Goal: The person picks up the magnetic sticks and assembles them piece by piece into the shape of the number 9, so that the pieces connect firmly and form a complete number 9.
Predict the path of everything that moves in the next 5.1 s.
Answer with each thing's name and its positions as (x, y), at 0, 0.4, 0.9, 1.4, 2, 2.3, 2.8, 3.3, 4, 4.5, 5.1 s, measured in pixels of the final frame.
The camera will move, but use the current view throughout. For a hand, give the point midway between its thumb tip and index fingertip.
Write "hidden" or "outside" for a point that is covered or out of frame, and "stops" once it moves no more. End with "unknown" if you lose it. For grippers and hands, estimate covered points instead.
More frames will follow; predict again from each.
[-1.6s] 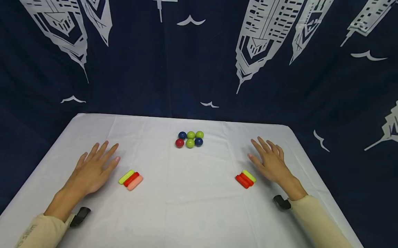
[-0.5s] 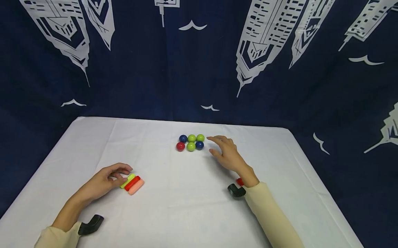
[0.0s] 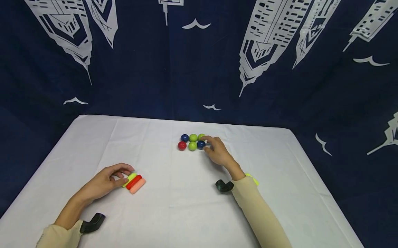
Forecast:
blue magnetic ball: (201, 145) (202, 145) (207, 148) (211, 162) (215, 172) stops
yellow magnetic stick: (129, 180) (129, 180) (129, 180) (131, 178) (132, 177) (133, 171) (162, 167) (183, 170) (198, 171) (201, 172) (201, 173)
left hand: (136, 176) (135, 176) (136, 176) (135, 177) (135, 175) (137, 171) (166, 168) (188, 171) (204, 171) stops
right hand: (206, 143) (205, 144) (208, 148) (213, 162) (216, 174) stops

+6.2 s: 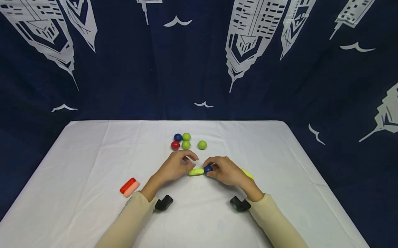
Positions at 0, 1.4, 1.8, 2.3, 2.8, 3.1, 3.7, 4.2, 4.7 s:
green magnetic ball: (202, 145) (203, 144) (203, 146) (204, 148) (203, 149) (198, 151) (179, 165) (178, 170) (178, 171)
left hand: (200, 162) (209, 144) (208, 145) (210, 148) (210, 149) (206, 151) (187, 164) (187, 171) (187, 171)

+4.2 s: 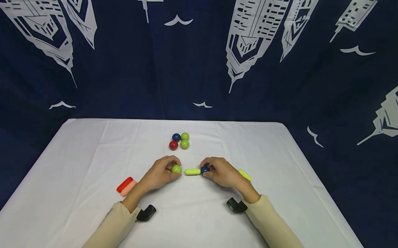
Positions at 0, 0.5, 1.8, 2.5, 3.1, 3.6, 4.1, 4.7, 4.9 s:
left hand: (185, 171) (186, 171) (186, 171) (168, 167) (139, 174) (127, 179) (129, 181) stops

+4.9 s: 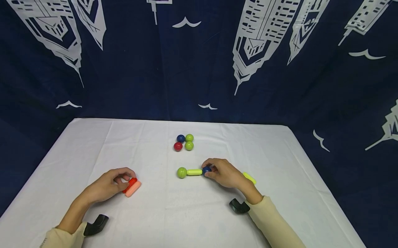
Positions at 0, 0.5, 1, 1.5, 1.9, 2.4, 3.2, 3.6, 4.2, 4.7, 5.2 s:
red magnetic stick: (129, 185) (129, 181) (130, 177) (136, 176) (146, 181) (166, 186) (181, 186) stops
left hand: (137, 181) (139, 180) (139, 176) (144, 176) (153, 178) (175, 178) (187, 177) stops
right hand: (208, 171) (208, 171) (208, 172) (208, 172) (208, 171) (208, 171) (208, 171) (208, 171) (207, 169) (202, 149) (196, 144)

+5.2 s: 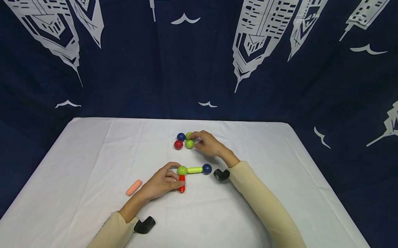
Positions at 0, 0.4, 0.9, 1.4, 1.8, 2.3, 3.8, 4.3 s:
green magnetic ball: (189, 144) (189, 145) (191, 147) (195, 148) (198, 148) (201, 156) (191, 189) (189, 190)
right hand: (196, 143) (195, 144) (194, 148) (197, 149) (200, 149) (201, 156) (194, 190) (192, 192)

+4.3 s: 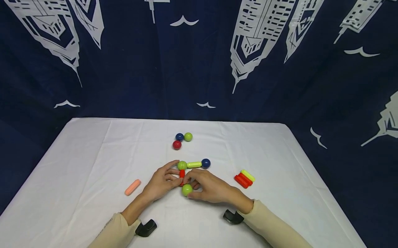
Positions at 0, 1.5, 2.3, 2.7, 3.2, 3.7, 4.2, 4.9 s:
left hand: (185, 170) (187, 175) (191, 187) stops
right hand: (190, 191) (187, 192) (214, 178) (235, 169) (250, 169) (251, 174) (250, 172) (250, 169)

